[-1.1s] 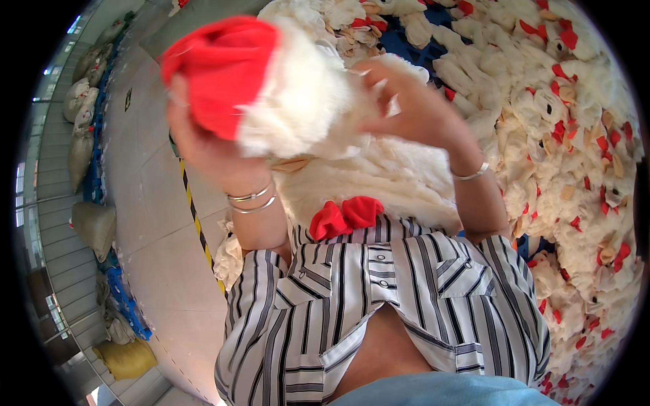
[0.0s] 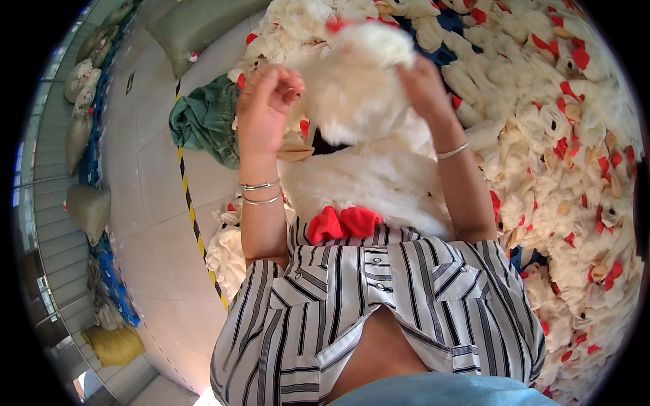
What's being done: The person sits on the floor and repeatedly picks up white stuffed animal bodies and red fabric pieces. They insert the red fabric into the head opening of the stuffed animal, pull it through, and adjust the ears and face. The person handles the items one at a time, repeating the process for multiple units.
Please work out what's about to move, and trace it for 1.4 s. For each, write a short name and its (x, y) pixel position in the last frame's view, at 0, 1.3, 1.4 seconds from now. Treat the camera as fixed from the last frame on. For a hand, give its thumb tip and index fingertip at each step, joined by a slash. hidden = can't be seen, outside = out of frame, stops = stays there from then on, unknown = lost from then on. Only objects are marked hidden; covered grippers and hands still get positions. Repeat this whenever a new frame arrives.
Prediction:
white plush lamb skin with red feet: (355, 86) (335, 125) (332, 125)
left hand: (274, 74)/(288, 74) (294, 85)/(313, 58) (301, 87)/(313, 58)
right hand: (390, 69)/(382, 59) (368, 85)/(351, 59) (368, 84)/(350, 56)

